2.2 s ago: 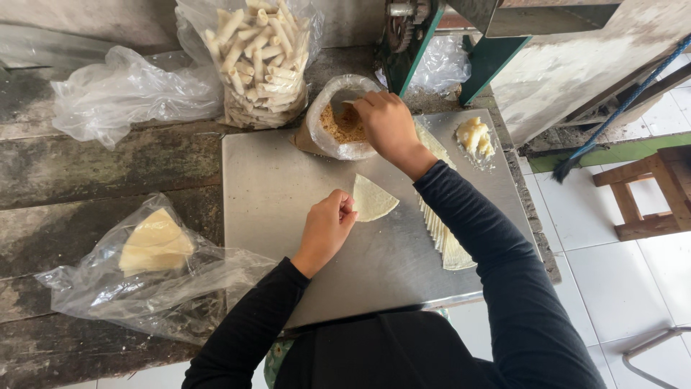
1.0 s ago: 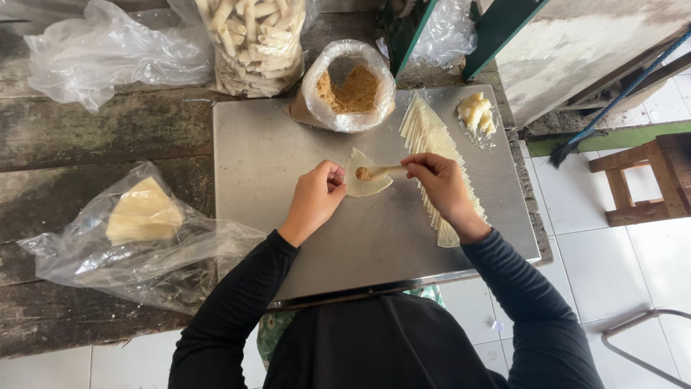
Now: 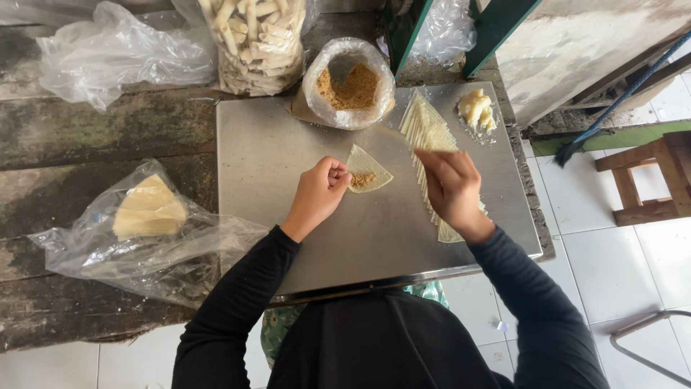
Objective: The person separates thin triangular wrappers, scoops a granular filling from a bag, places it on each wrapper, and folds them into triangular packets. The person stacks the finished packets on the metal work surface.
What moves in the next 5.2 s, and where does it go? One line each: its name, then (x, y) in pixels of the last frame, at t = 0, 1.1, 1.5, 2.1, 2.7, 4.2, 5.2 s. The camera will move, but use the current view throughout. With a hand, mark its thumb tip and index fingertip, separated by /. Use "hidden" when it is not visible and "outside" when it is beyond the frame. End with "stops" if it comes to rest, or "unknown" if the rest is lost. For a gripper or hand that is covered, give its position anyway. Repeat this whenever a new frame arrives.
small plastic spoon: (392, 135) (350, 92) stops
thin triangular wrapper: (366, 173) (363, 171) (359, 168) (362, 170) (358, 166) (358, 185) (360, 173)
left hand: (348, 176)/(343, 172) (357, 180)/(353, 178) (356, 190)/(355, 184) (359, 174)/(350, 174) (353, 175)/(350, 176) (353, 190)/(348, 186) (350, 154)/(345, 156)
right hand: (427, 161)/(418, 150) (374, 181)/(375, 171) (368, 186)/(364, 172) (364, 171)/(366, 166) (363, 175)/(366, 172) (365, 185)/(368, 183) (369, 140)/(378, 133)

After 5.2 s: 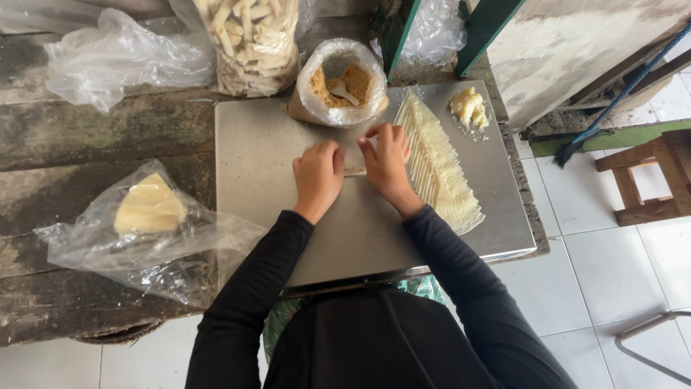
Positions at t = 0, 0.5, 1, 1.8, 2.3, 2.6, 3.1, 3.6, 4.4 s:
small plastic spoon: (343, 92) (343, 92) (343, 92) (343, 92) (343, 92) (334, 87) (328, 67) (335, 86) (344, 90)
thin triangular wrapper: (458, 211) (458, 211) (458, 211) (451, 173) (368, 163) (362, 162) (358, 159) (360, 163) (360, 166)
left hand: (344, 154)/(339, 155) (285, 61)/(270, 50) (315, 21)/(296, 22) (424, 219)/(430, 205) (343, 163)/(338, 156) (342, 169)/(340, 163) (343, 171)/(339, 164) stops
right hand: (362, 140)/(371, 133) (483, 227)/(485, 227) (468, 229)/(473, 223) (456, 162)/(457, 159) (361, 127)/(365, 118) (352, 101)/(357, 95) (339, 55)/(341, 54) (351, 81)/(353, 84) (366, 80)/(363, 82)

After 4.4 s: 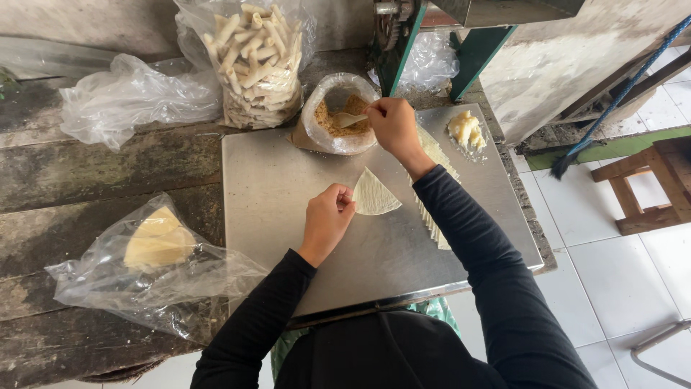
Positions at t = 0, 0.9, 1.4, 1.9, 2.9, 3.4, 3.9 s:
small plastic spoon: (350, 119) (381, 196) (390, 203) (347, 115) (344, 123) stops
left hand: (355, 203)/(350, 193) (352, 203)/(348, 193) (352, 204)/(349, 194) (359, 200)/(358, 196) (362, 207)/(365, 208) (362, 195)/(359, 193) (362, 192)/(354, 193)
right hand: (371, 109)/(368, 111) (410, 200)/(407, 193) (427, 228)/(416, 213) (366, 138)/(357, 116) (371, 209)/(373, 193) (366, 196)/(371, 191) (366, 195)/(371, 190)

